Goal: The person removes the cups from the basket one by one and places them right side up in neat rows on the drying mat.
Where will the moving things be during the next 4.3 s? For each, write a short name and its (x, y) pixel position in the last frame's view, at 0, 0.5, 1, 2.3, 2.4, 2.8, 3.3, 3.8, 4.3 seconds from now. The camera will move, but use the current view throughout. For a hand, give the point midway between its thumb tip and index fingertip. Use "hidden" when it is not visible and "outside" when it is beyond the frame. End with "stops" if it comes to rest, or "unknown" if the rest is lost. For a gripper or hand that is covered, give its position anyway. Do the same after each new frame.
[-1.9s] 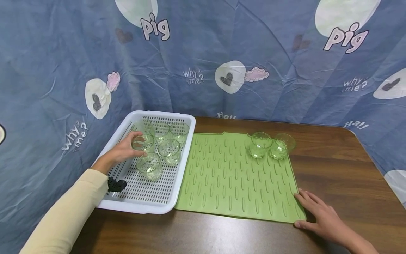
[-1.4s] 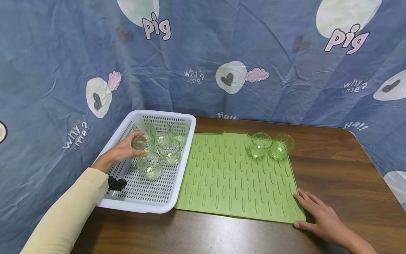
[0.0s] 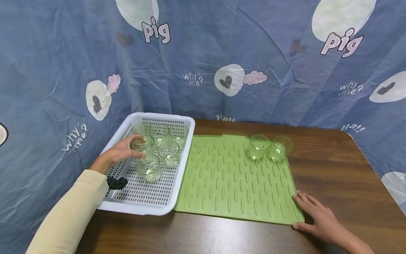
clear green glass cup: (143, 146) (139, 136) (144, 122) (199, 119) (203, 121) (219, 127) (228, 136) (235, 143) (235, 146)
left hand: (140, 144) (137, 135) (141, 117) (195, 115) (200, 116) (214, 123) (223, 133) (229, 139) (232, 142)

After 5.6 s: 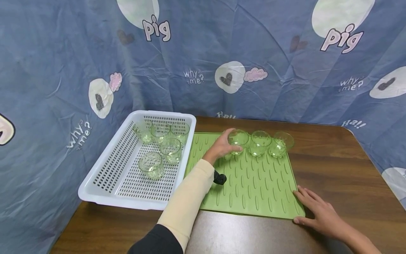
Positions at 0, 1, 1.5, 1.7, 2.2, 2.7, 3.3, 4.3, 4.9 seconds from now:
clear green glass cup: (152, 166) (152, 166) (152, 166) (152, 166) (152, 166) (152, 166) (150, 161) (147, 153) (149, 149)
left hand: (233, 138) (226, 115) (206, 112) (191, 115) (160, 131) (152, 147) (152, 160) (150, 151) (149, 148)

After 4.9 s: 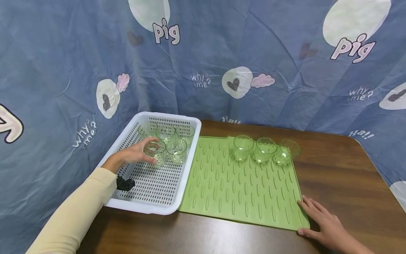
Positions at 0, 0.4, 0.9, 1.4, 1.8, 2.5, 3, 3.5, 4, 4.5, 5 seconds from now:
clear green glass cup: (156, 153) (155, 152) (151, 150) (149, 149) (148, 150) (167, 129) (192, 127) (211, 129) (216, 133) (218, 135) (220, 142)
left hand: (153, 149) (153, 149) (149, 147) (146, 145) (147, 146) (165, 127) (189, 124) (207, 127) (210, 129) (212, 132) (214, 138)

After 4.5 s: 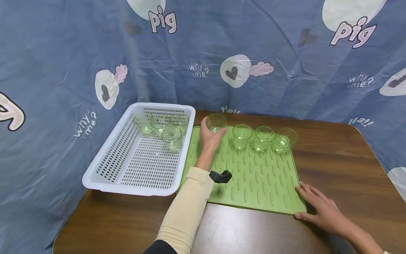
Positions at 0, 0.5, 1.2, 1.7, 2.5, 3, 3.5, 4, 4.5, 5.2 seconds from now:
clear green glass cup: (216, 126) (219, 132) stops
left hand: (210, 122) (212, 129) (212, 130) (210, 126) (228, 74) (171, 110) (163, 131) (166, 134) (168, 137) (170, 137)

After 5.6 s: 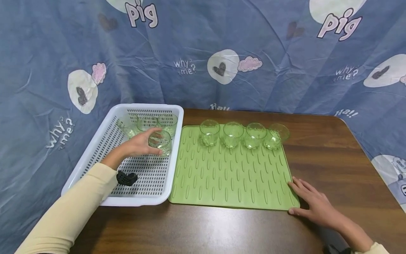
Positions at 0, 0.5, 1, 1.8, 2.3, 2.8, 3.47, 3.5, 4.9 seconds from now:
clear green glass cup: (160, 143) (148, 132) (169, 108) (225, 114) (251, 132) (268, 146) (274, 153) (275, 154) (279, 162)
left hand: (157, 140) (147, 127) (167, 102) (223, 110) (248, 126) (265, 144) (270, 150) (270, 151) (274, 157)

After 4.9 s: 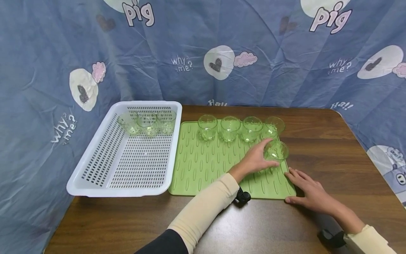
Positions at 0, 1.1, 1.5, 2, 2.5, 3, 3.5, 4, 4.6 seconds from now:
left hand: (270, 150) (274, 149) (273, 149) (274, 149) (271, 149) (271, 148) (271, 148) (264, 136) (235, 78)

